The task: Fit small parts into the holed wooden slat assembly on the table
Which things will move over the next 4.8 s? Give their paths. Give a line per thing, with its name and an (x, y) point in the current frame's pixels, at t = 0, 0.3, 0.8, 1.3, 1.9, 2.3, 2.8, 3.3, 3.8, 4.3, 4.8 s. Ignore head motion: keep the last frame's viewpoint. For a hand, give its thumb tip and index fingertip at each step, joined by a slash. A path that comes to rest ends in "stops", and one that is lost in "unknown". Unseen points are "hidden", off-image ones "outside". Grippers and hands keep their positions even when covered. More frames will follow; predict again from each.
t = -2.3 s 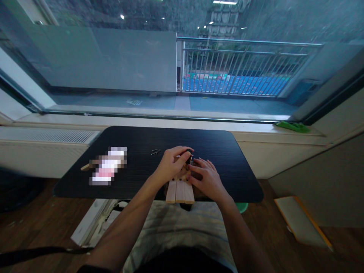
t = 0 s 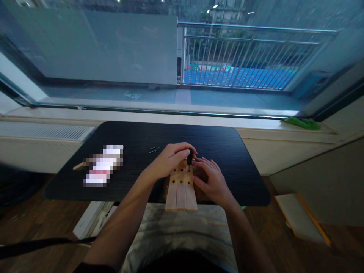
left hand: (191, 151)/(196, 156) (195, 154)/(199, 153) (197, 160)/(196, 153) (196, 158)/(192, 156) (196, 159)/(192, 156) (195, 160)/(194, 156) (194, 158)/(197, 155) (193, 158)/(197, 153) (193, 157)/(197, 153) (193, 157)/(198, 153) (196, 161)/(199, 155)

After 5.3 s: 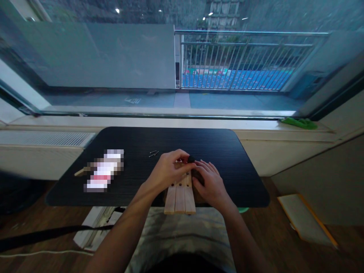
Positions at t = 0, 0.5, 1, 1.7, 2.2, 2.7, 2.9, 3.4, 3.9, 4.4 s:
left hand: (195, 165)/(190, 162) (192, 165)/(191, 161) (191, 164)/(192, 159) (189, 163)/(193, 159) (189, 162)/(194, 162) (192, 164)/(196, 167) (190, 163)/(197, 164) (194, 164)/(195, 157) stops

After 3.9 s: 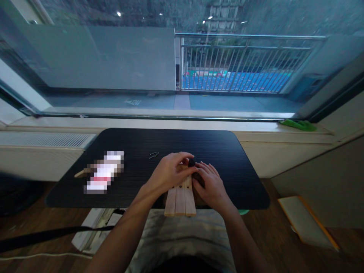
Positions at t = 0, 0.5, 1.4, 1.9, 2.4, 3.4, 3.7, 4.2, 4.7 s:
left hand: (194, 168)/(194, 159) (195, 167)/(194, 158) (196, 167)/(193, 158) (196, 164)/(194, 160) (196, 164)/(193, 161) (192, 164)/(193, 159) (191, 163)/(194, 158) stops

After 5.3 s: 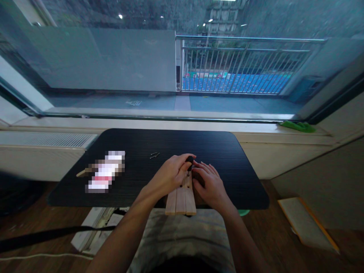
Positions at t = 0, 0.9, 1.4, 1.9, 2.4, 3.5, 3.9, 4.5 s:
left hand: (189, 163)/(196, 158) (192, 166)/(197, 158) (197, 168)/(196, 159) (195, 168)/(189, 164) (194, 167)/(190, 163) (193, 167)/(195, 161) (191, 166)/(194, 161) (190, 166)/(195, 163)

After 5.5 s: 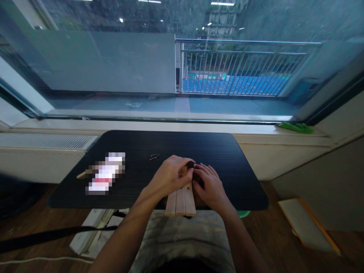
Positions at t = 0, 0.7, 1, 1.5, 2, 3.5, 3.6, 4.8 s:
left hand: (190, 169)/(195, 168) (192, 166)/(195, 158) (195, 165)/(195, 157) (193, 164)/(189, 160) (193, 165)/(190, 160) (191, 165)/(195, 159) stops

